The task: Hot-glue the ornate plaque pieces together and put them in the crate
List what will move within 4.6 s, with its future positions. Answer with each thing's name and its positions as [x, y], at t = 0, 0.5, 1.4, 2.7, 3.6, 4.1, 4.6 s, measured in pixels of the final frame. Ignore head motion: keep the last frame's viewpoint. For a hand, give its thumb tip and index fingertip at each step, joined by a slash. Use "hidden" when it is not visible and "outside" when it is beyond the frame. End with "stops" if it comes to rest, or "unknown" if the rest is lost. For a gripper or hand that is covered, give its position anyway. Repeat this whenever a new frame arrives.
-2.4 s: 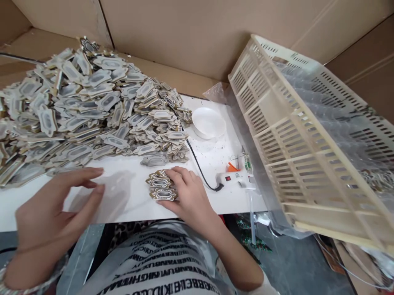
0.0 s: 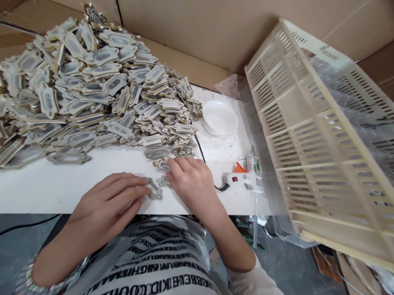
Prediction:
ornate metal plaque frame: [152, 188] [152, 188] hidden hidden hidden [143, 188] [142, 184]
ornate metal plaque frame: [164, 181] [164, 181] hidden hidden [154, 189] [154, 184] [154, 183]
ornate metal plaque frame: [163, 165] [174, 163] [175, 173] [186, 179] [176, 186] [176, 182] [176, 182]
ornate metal plaque frame: [164, 168] [164, 168] [164, 168] [164, 168] [186, 183] [187, 182] [187, 180]
left hand: [140, 197]/[151, 192] [144, 198]/[155, 192] [160, 198]/[171, 189] [169, 195]/[182, 187] [157, 202]/[170, 176] [153, 196]/[158, 169] [138, 211]/[147, 201]
right hand: [171, 169]/[169, 164] [180, 167]/[175, 162] [178, 167]/[179, 162] [188, 184]/[185, 180] [175, 202]/[182, 179] [175, 198]/[181, 179] [171, 199]/[166, 187]

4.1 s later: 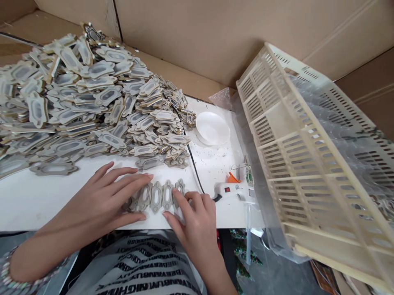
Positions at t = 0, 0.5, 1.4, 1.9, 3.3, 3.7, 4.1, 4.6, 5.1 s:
ornate metal plaque frame: [132, 201] [130, 191] stops
translucent oval plastic inserts: hidden hidden hidden [109, 177] [130, 189] [134, 197] [136, 193] [135, 203] [136, 209]
left hand: [142, 210]/[149, 180] [126, 226]/[136, 215] [103, 180]/[95, 170] [109, 181]/[101, 179] [135, 195]/[122, 202] [142, 197]/[139, 196] [144, 193]/[151, 193] [132, 201]/[143, 195] [132, 217]/[142, 203]
right hand: [165, 211]/[173, 190] [161, 212]/[158, 199] [164, 210]/[159, 198] [166, 209]/[159, 198] [126, 218]/[132, 181] [130, 207]/[129, 189] [134, 201]/[131, 188] [129, 207]/[129, 191] [133, 218]/[131, 196]

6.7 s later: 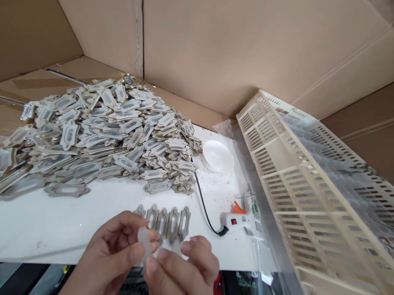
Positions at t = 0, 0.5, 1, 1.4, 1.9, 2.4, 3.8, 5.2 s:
translucent oval plastic inserts: [144, 242] [144, 240] [144, 239] [144, 237] [163, 244] [145, 229] [145, 234] hidden
right hand: [140, 264]/[131, 269] [196, 232]/[191, 230] [189, 226]/[186, 223] [188, 234]/[185, 227] [170, 262]/[167, 253] [185, 246]/[176, 240] [152, 248]/[144, 250] [169, 226]/[165, 237]

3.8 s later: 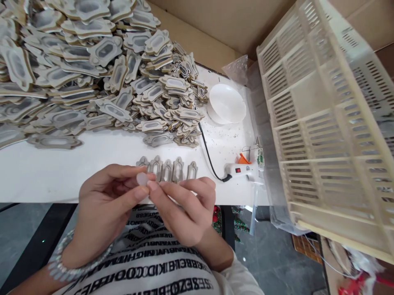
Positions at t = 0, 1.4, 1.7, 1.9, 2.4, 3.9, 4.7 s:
translucent oval plastic inserts: [143, 180] hidden [103, 166] [117, 175] [132, 180] [119, 182] [75, 168]
right hand: [153, 191]/[146, 193] [170, 174]/[168, 184] [159, 179]/[165, 175] [159, 185]/[159, 176] [143, 191]/[136, 196] [133, 190]/[126, 181] [144, 171]/[140, 171]

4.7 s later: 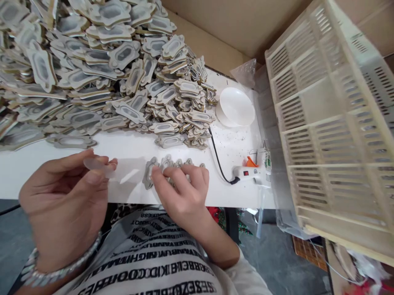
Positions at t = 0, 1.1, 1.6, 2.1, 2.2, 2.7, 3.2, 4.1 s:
white hot glue gun: [259, 174] [259, 174] [259, 174] [259, 174] [260, 176] [260, 176] [268, 176] [306, 168]
left hand: [116, 167]/[88, 154] [130, 165]/[122, 155] unknown
right hand: [158, 172]/[154, 171] [168, 177]/[166, 169] [257, 192]/[253, 186] [240, 171]/[241, 165] [242, 176]/[240, 170] [243, 179]/[262, 171] [223, 227]/[217, 232] [268, 163]/[279, 149]

